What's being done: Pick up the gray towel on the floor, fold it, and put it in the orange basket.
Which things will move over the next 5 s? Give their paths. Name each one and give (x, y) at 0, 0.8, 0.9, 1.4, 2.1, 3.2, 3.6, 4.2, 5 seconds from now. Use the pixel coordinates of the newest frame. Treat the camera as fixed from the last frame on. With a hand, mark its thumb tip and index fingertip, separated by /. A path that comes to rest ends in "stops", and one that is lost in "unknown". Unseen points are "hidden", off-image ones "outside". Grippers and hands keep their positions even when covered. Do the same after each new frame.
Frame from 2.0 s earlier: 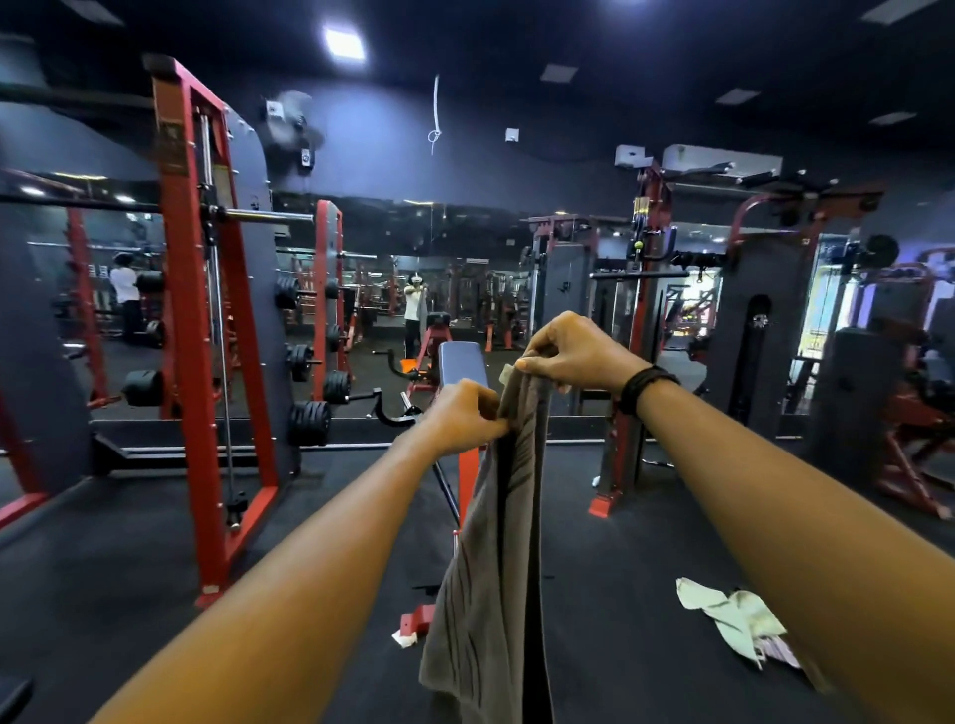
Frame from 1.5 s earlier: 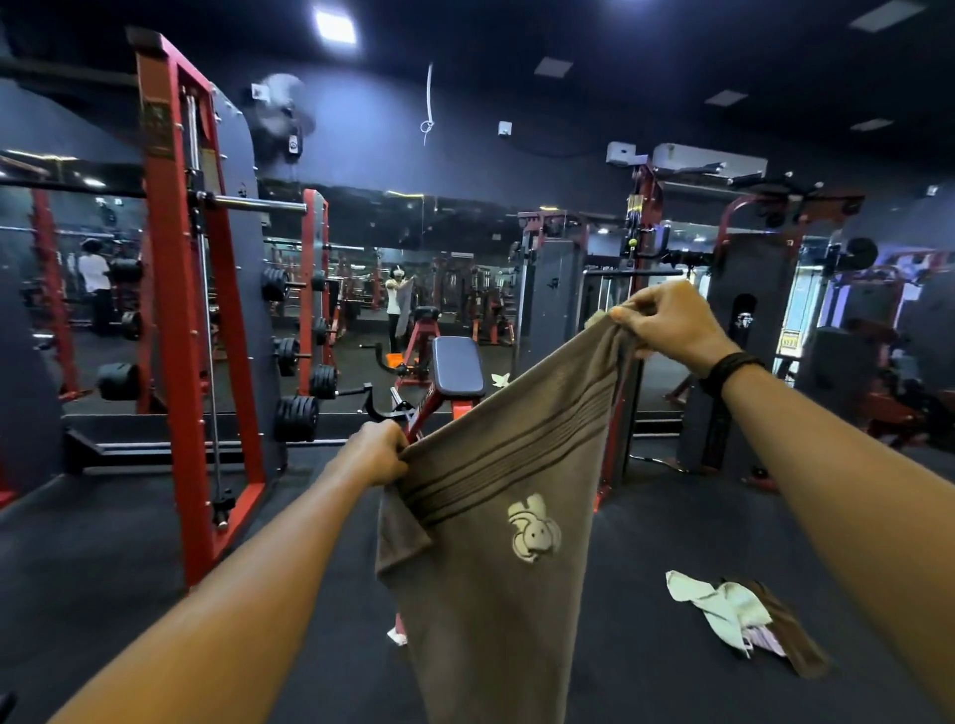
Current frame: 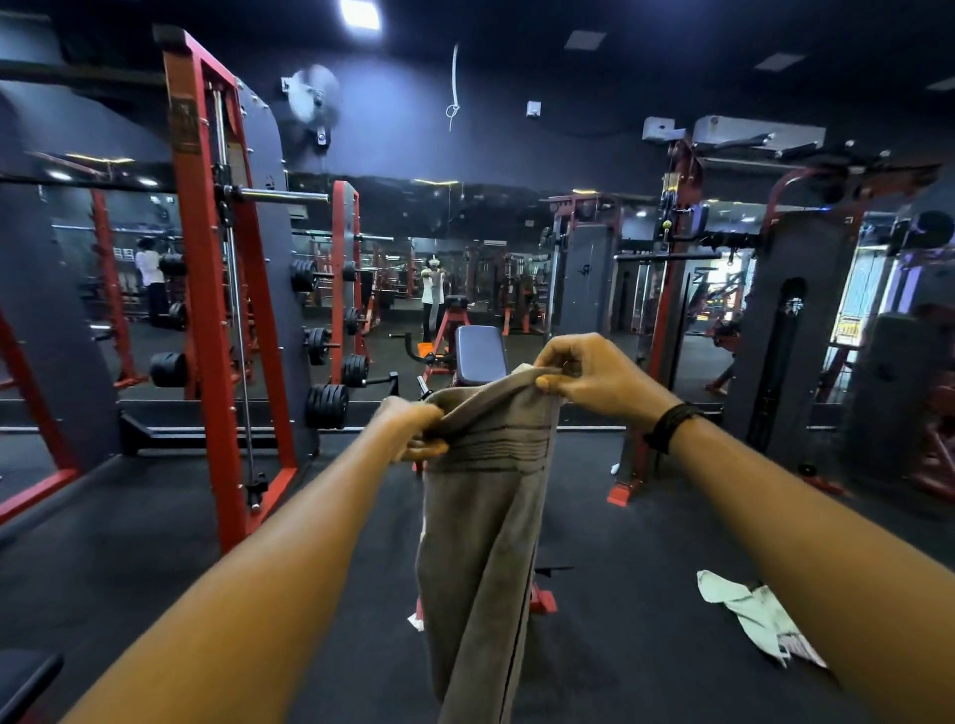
gray towel: (482, 537) (513, 551) (512, 571) (514, 535) (466, 593) (487, 574) (514, 491) (498, 514) (491, 521)
left hand: (439, 420)/(430, 426) (449, 378)/(449, 378) (448, 419)/(448, 421) (475, 491)/(466, 483) (466, 474)/(459, 480) (436, 404)/(443, 401) (442, 353)/(446, 331) (430, 344)/(426, 325) (436, 351)/(414, 368)
right hand: (540, 385)/(542, 377) (596, 392)/(599, 386) (601, 434)/(601, 422) (566, 492)/(558, 484) (576, 496)/(565, 498) (570, 408)/(559, 408) (587, 362)/(579, 353) (588, 349)/(579, 351) (588, 379)/(594, 370)

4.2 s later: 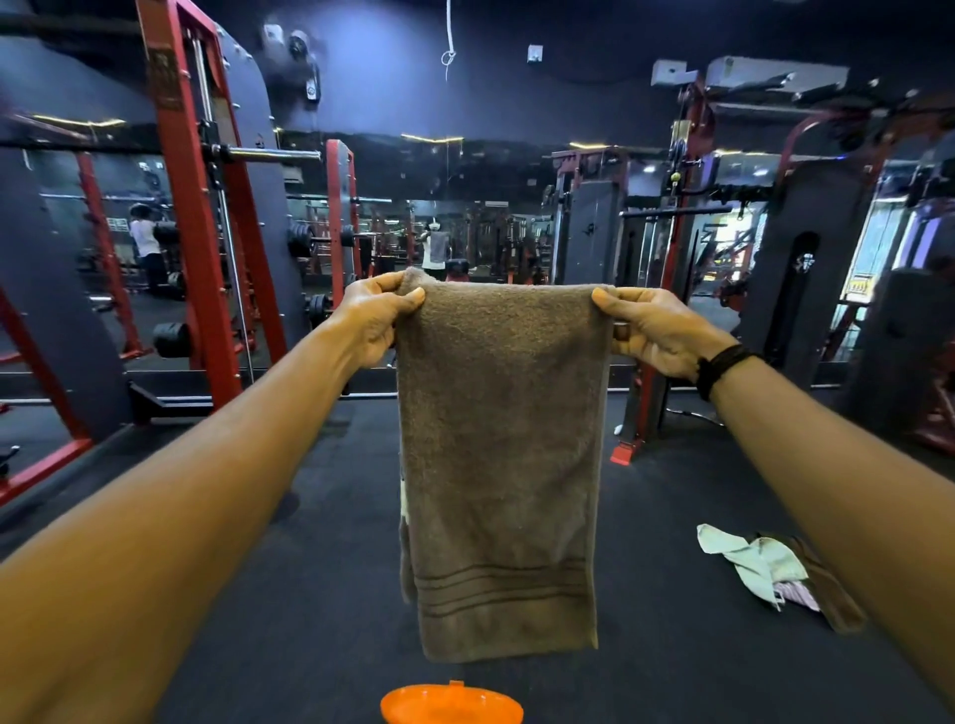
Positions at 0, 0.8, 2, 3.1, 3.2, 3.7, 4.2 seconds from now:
gray towel: (501, 466) (494, 472) (548, 527) (491, 450) (487, 435) (510, 481) (511, 478)
left hand: (428, 296)/(424, 277) (435, 303)/(413, 321) (486, 424)/(483, 423) (416, 391)/(413, 385) (415, 372)/(409, 372) (436, 398)/(420, 402) (494, 361)/(500, 378)
right hand: (592, 298)/(583, 300) (591, 330)/(598, 320) (594, 384)/(584, 389) (554, 387)/(559, 380) (554, 380)/(560, 373) (549, 396)/(563, 392) (490, 405)/(491, 372)

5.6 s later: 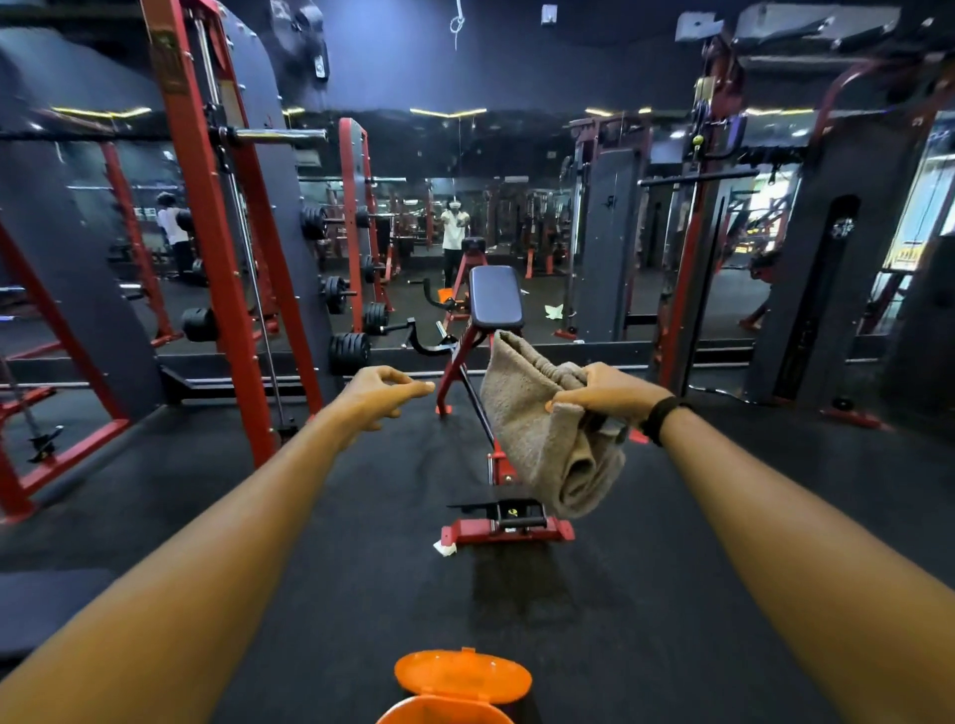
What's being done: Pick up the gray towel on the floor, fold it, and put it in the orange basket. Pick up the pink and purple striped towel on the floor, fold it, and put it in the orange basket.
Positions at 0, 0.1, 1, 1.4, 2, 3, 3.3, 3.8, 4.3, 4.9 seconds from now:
gray towel: (552, 428) (562, 444) (489, 604) outside outside outside outside hidden hidden hidden
left hand: (436, 385)/(418, 392) (443, 414)/(423, 417) (414, 582)/(404, 575) (428, 688)/(423, 678) outside/(495, 720) (466, 662)/(468, 631) (451, 533)/(447, 503) (475, 361)/(461, 336) (598, 336)/(591, 314) (833, 507)/(856, 460)
right hand: (548, 408)/(553, 403) (555, 421)/(565, 419) (491, 606)/(507, 600) outside outside (488, 696)/(509, 664) (503, 531)/(526, 504) (545, 349)/(578, 330) (695, 358)/(763, 329) outside

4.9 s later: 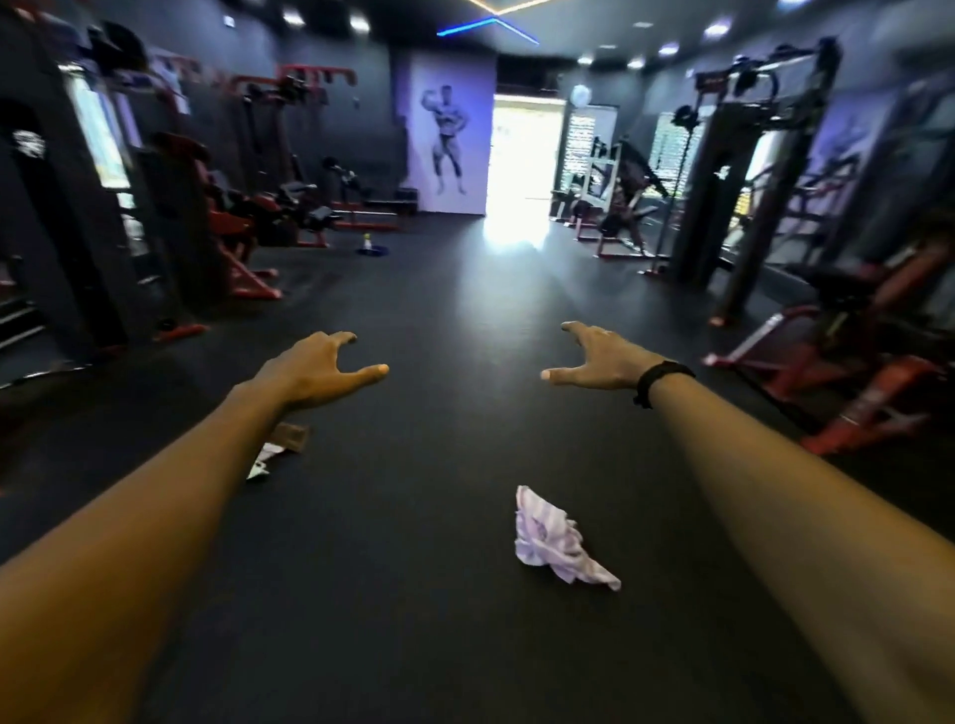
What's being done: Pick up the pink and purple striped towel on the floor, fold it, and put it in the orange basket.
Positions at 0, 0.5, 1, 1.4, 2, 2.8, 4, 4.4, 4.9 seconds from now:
pink and purple striped towel: (555, 540) (555, 540) (555, 540) (555, 540) (555, 540) (546, 527) (532, 297) (470, 304) (355, 395)
left hand: (386, 371)/(352, 336) (547, 361)/(516, 332) (616, 338)/(583, 321) (605, 353)/(578, 345) (560, 436)/(544, 435) (533, 520)/(520, 521) (488, 231)/(452, 225) (436, 215)/(390, 215) (254, 207)/(279, 223)
right hand: (541, 376)/(563, 324) (677, 378)/(700, 338) (711, 339)/(723, 317) (667, 360)/(678, 349) (596, 457)/(601, 454) (571, 545)/(568, 544) (501, 198)/(504, 202) (435, 161)/(441, 166) (293, 194)/(290, 191)

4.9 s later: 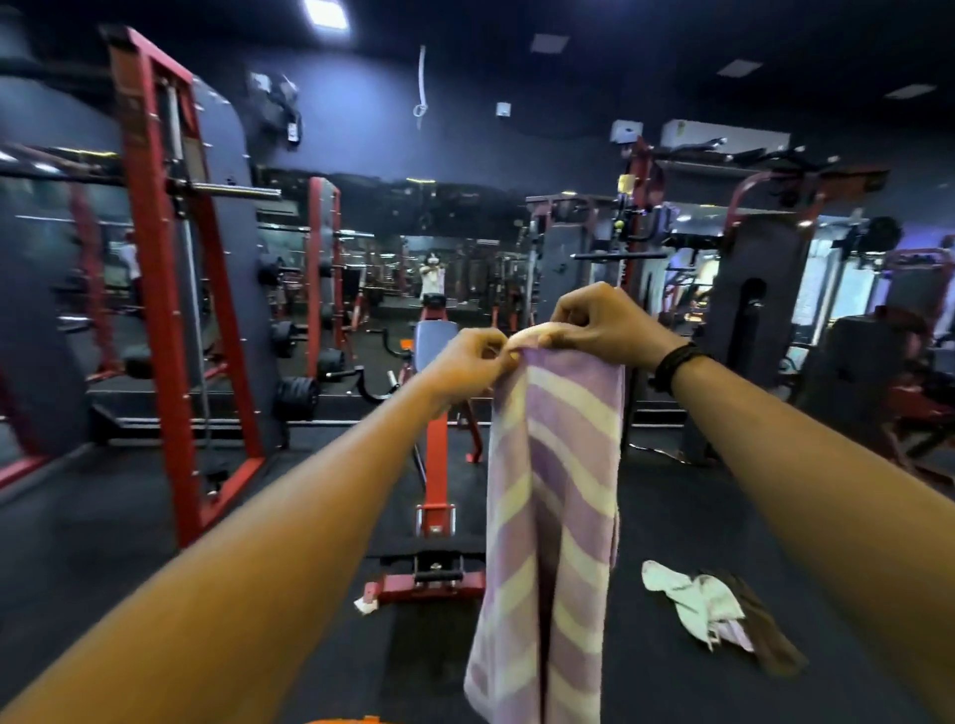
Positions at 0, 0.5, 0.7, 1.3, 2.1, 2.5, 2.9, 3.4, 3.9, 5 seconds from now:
pink and purple striped towel: (549, 530) (372, 464) (325, 463) (263, 459) (256, 448) (250, 454) (272, 460) (303, 450) (282, 475) (272, 437)
left hand: (508, 352)/(506, 364) (297, 275)/(299, 281) (248, 290)/(253, 292) (234, 305)/(236, 326) (275, 282)/(270, 281) (267, 299)/(267, 301) (274, 315)/(275, 322) (244, 415)/(244, 408) (241, 354)/(236, 356) (224, 283)/(231, 289)
right hand: (533, 350)/(552, 349) (449, 400)/(445, 394) (396, 357)/(392, 352) (286, 297)/(266, 288) (273, 297)/(283, 303) (259, 311)/(271, 312) (274, 320)/(282, 317) (380, 271)/(377, 282) (354, 321)/(363, 331) (342, 360)/(344, 362)

